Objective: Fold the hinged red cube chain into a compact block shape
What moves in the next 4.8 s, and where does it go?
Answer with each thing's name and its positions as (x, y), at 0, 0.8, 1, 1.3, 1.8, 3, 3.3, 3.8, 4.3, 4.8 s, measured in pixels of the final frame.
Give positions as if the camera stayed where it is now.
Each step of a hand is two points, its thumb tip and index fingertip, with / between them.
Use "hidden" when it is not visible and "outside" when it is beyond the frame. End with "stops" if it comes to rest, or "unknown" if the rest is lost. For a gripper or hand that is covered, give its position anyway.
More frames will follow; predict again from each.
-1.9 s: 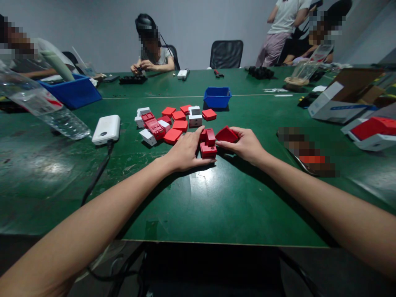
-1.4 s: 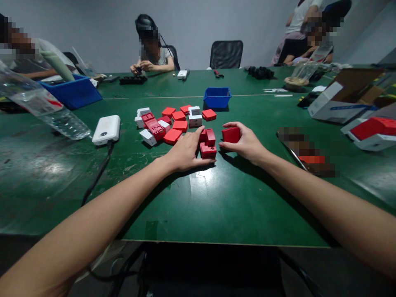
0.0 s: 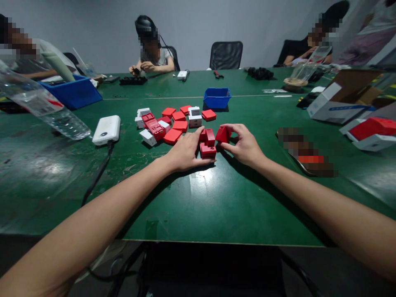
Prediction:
right hand: (220, 143)/(220, 129) (223, 129)/(222, 128) (222, 131)/(224, 128) (225, 133)/(223, 127) (224, 143)/(224, 131) (222, 143)/(227, 133) (220, 141)/(227, 133) (225, 128)/(222, 129) (221, 134)/(220, 130) (215, 145)/(218, 123)

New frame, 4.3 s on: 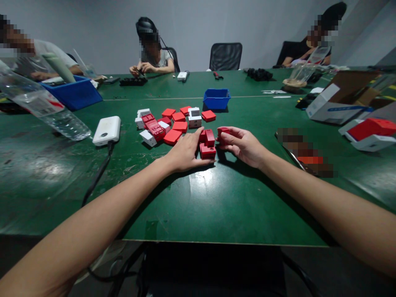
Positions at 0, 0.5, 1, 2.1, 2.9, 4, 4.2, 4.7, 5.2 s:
red block assembly: (207, 144) (207, 144) (208, 142) (208, 138) (209, 137) (210, 138) (210, 138) (208, 137) (205, 136)
single red block: (223, 135) (221, 135) (210, 156) (215, 145) (214, 143) stops
left hand: (214, 162)/(205, 128) (213, 162)/(206, 128) (215, 161)/(210, 125) (214, 157)/(210, 123) (214, 156)/(210, 123) (214, 156)/(212, 124) (213, 156)/(211, 124) (213, 152)/(209, 125) (210, 150)/(206, 123)
right hand: (221, 135)/(220, 130) (215, 146)/(217, 124) (207, 169)/(201, 151) (213, 159)/(211, 132) (214, 154)/(211, 132) stops

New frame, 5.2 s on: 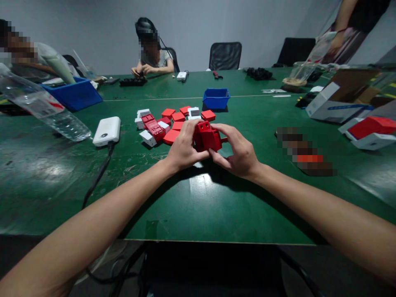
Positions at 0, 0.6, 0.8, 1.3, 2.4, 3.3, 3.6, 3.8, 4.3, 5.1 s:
right hand: (212, 152)/(211, 129) (211, 153)/(211, 127) (212, 153)/(210, 127) (213, 154)/(210, 128) (212, 154)/(205, 139) (211, 152)/(204, 139) (211, 153)/(204, 140) (211, 152)/(204, 138) stops

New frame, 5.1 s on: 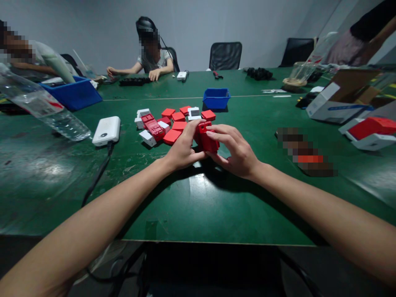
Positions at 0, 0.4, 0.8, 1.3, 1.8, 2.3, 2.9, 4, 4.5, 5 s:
red block assembly: (205, 137) (206, 138) (207, 139) (209, 143) (211, 144) (212, 147) (212, 146) (208, 140) stops
left hand: (210, 152)/(209, 123) (212, 153)/(208, 123) (214, 154)/(209, 126) (214, 155)/(210, 128) (209, 142)/(211, 129) (210, 147)/(213, 134) (210, 149)/(213, 137) (215, 149)/(206, 126) (216, 148)/(209, 126) (217, 148)/(210, 125)
right hand: (211, 151)/(205, 136) (209, 155)/(209, 127) (207, 159)/(207, 126) (207, 163)/(208, 131) (205, 164)/(208, 132) (206, 164)/(209, 132) (206, 164)/(209, 132) (209, 160)/(209, 123) (209, 159)/(207, 122) (209, 157)/(201, 140)

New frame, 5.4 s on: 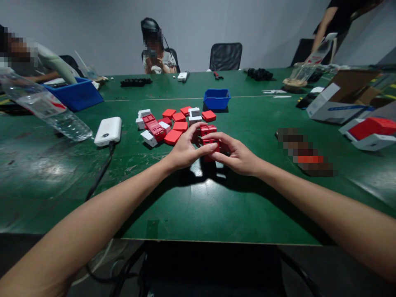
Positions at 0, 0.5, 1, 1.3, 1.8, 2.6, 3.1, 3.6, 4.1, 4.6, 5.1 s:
left hand: (217, 147)/(210, 127) (218, 147)/(211, 127) (216, 140)/(210, 129) (211, 133)/(210, 132) (215, 143)/(214, 135) (217, 145)/(212, 128) (218, 148)/(211, 130) (218, 144)/(213, 131) stops
right hand: (210, 157)/(203, 140) (210, 156)/(203, 140) (210, 155)/(203, 134) (210, 159)/(204, 131) (208, 166)/(205, 132) (211, 155)/(205, 137) stops

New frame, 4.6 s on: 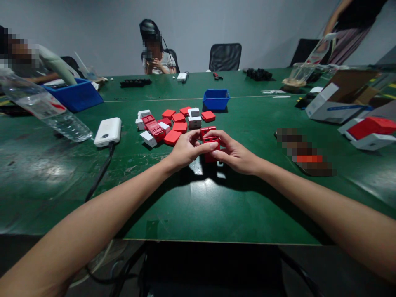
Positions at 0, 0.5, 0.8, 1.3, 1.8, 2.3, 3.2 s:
red block assembly: (211, 143) (210, 143) (210, 143) (210, 143) (211, 142) (214, 139) (223, 133)
left hand: (218, 145)/(215, 131) (218, 145)/(216, 131) (217, 146)/(215, 134) (217, 149)/(213, 134) (216, 150)/(212, 136) (219, 161)/(214, 134) (213, 162)/(213, 148)
right hand: (210, 154)/(203, 138) (210, 154)/(204, 138) (209, 155)/(203, 138) (209, 164)/(204, 134) (209, 164)/(206, 131) (209, 160)/(214, 127) (223, 130)/(222, 125)

